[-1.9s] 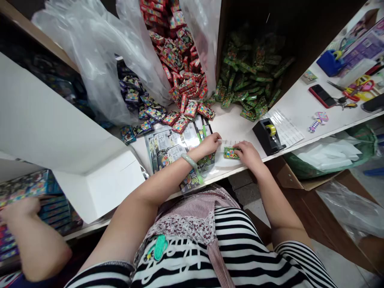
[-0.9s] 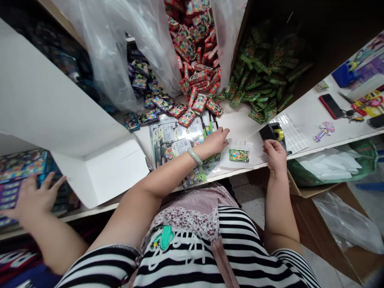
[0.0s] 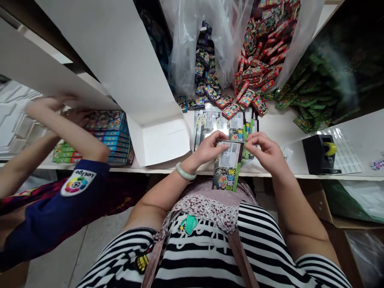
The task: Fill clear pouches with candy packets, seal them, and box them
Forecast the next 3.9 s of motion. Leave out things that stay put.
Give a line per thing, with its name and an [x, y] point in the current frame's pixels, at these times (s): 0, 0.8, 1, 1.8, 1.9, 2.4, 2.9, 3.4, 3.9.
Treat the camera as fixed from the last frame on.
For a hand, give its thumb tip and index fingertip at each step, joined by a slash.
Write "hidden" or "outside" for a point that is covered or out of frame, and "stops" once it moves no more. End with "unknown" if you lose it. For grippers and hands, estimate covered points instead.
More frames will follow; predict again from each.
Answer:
clear pouch with black and green print: [227, 165] [229, 168] [231, 165] [222, 148] [223, 148] [226, 144] [223, 133] [229, 138] [233, 136]
green candy packet: hidden hidden hidden [296, 123] [296, 123] [269, 126] [259, 127] [250, 128] hidden
green candy packet: hidden hidden hidden hidden hidden [285, 124] [269, 122] stops
left hand: [228, 146]/[227, 142] [234, 146]/[229, 143] [234, 147]/[236, 141] [209, 124]/[205, 123] [209, 125]/[204, 124] [208, 130]/[205, 126] [214, 140]/[209, 124] [216, 147]/[224, 127] [224, 144]/[233, 125]
right hand: [243, 147]/[246, 150] [232, 140]/[236, 141] [228, 146]/[231, 142] [297, 118]/[306, 110] [287, 121]/[292, 110] [286, 127]/[287, 114] [258, 131]/[254, 125] [247, 139]/[251, 127] [244, 129]/[254, 122]

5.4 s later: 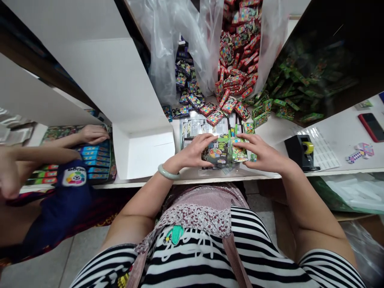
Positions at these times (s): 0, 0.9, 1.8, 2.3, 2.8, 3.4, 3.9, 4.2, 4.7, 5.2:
clear pouch with black and green print: [217, 151] [220, 153] [212, 146] [210, 145] [206, 142] [210, 147] [217, 154] [216, 154] [218, 152] [216, 150]
red candy packet: [242, 111] [242, 111] [242, 111] [241, 110] [234, 140] [241, 135] [235, 151] [235, 150] [237, 141] [237, 144]
left hand: [214, 167]/[220, 138] [217, 168]/[223, 138] [214, 162]/[212, 134] [211, 160]/[208, 132] [210, 158]/[203, 130] [211, 163]/[209, 135] [216, 170]/[220, 143] [216, 169]/[220, 144] [216, 169]/[220, 142] [216, 166]/[217, 139]
right hand: [246, 161]/[230, 146] [246, 162]/[233, 148] [247, 112]/[245, 110] [242, 113]/[244, 115] [230, 134]/[232, 129] [239, 146]/[235, 125] [235, 161]/[224, 146] [235, 159]/[225, 143] [236, 151]/[230, 133] [237, 157]/[231, 140]

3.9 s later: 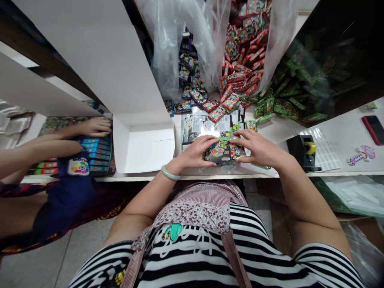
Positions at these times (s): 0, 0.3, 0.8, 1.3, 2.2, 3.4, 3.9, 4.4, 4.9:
clear pouch with black and green print: [218, 151] [218, 151] [220, 148] [218, 146] [218, 152] [215, 145] [198, 148] [199, 146] [200, 143]
red candy packet: [237, 149] [237, 148] [240, 138] [240, 142] [237, 150] hidden hidden hidden hidden
purple candy packet: hidden hidden hidden hidden hidden hidden [196, 99] [208, 104] [228, 134]
left hand: [217, 167]/[222, 140] [217, 166]/[222, 141] [217, 166]/[222, 139] [218, 163]/[219, 136] [217, 168]/[222, 141] [217, 161]/[216, 134] [201, 167]/[198, 137] [201, 164]/[197, 137] [204, 158]/[200, 133]
right hand: [236, 158]/[227, 143] [237, 157]/[227, 140] [238, 149]/[233, 130] [239, 155]/[234, 138] [238, 160]/[231, 145] [236, 132]/[233, 127] [195, 103]/[202, 97] [208, 106]/[210, 109] [227, 142]/[228, 131]

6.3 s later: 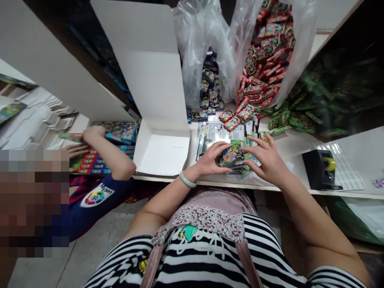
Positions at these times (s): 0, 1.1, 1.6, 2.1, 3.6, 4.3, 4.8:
clear pouch with black and green print: [231, 156] [197, 157] [197, 157] [205, 161] [229, 162] [235, 170] [233, 157]
blue candy packet: hidden hidden [232, 124] [243, 141] [246, 158] [254, 170] hidden
left hand: [230, 173]/[232, 145] [183, 178]/[199, 151] [191, 166]/[202, 146] [204, 164]/[209, 144] [225, 179]/[230, 152] [231, 186]/[238, 159] [236, 173]/[230, 143]

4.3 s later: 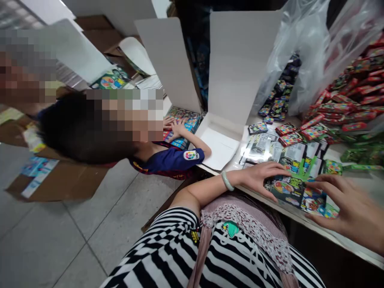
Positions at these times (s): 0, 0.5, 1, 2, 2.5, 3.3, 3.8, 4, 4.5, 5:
clear pouch with black and green print: [287, 189] [287, 174] [276, 187] [277, 190] [280, 192] [282, 193] [280, 193] [280, 193] [288, 195] [288, 193]
left hand: [277, 204]/[294, 178] [287, 193]/[290, 159] [278, 176]/[276, 158] [275, 175]/[275, 167] [282, 172]/[280, 170] [285, 173]/[278, 174] [279, 178]/[276, 174] [279, 178]/[281, 173] [280, 170]/[278, 169] [281, 170]/[278, 167]
right hand: [304, 208]/[303, 186] [297, 190]/[303, 173] [296, 180]/[309, 174] [297, 180]/[295, 178] [293, 179]/[297, 180] [295, 180]/[298, 184] [291, 186]/[293, 187] [292, 185]/[293, 187] [352, 198]/[348, 189] [356, 206]/[354, 207]

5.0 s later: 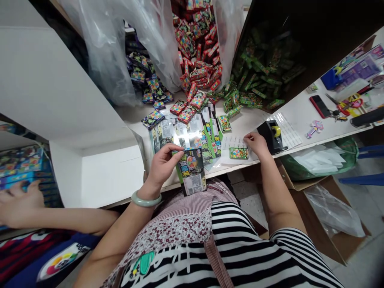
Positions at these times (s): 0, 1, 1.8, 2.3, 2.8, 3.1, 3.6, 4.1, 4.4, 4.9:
clear pouch with black and green print: [192, 171] [182, 174] [185, 174] outside [8, 189] outside hidden hidden hidden hidden
left hand: [183, 152]/[182, 151] [186, 151]/[185, 154] [190, 167]/[188, 158] outside [70, 175]/[47, 162] [87, 142]/[67, 129] [195, 162]/[189, 144] [196, 162]/[192, 145] [197, 165]/[195, 147] [189, 145]/[182, 128]
right hand: [244, 140]/[244, 140] [188, 149]/[192, 148] [196, 147]/[197, 145] [200, 147]/[200, 145] [197, 149]/[198, 147] [190, 153]/[193, 151] [192, 138]/[191, 124] [189, 137]/[189, 116] [191, 129]/[194, 116] [203, 122]/[207, 120]

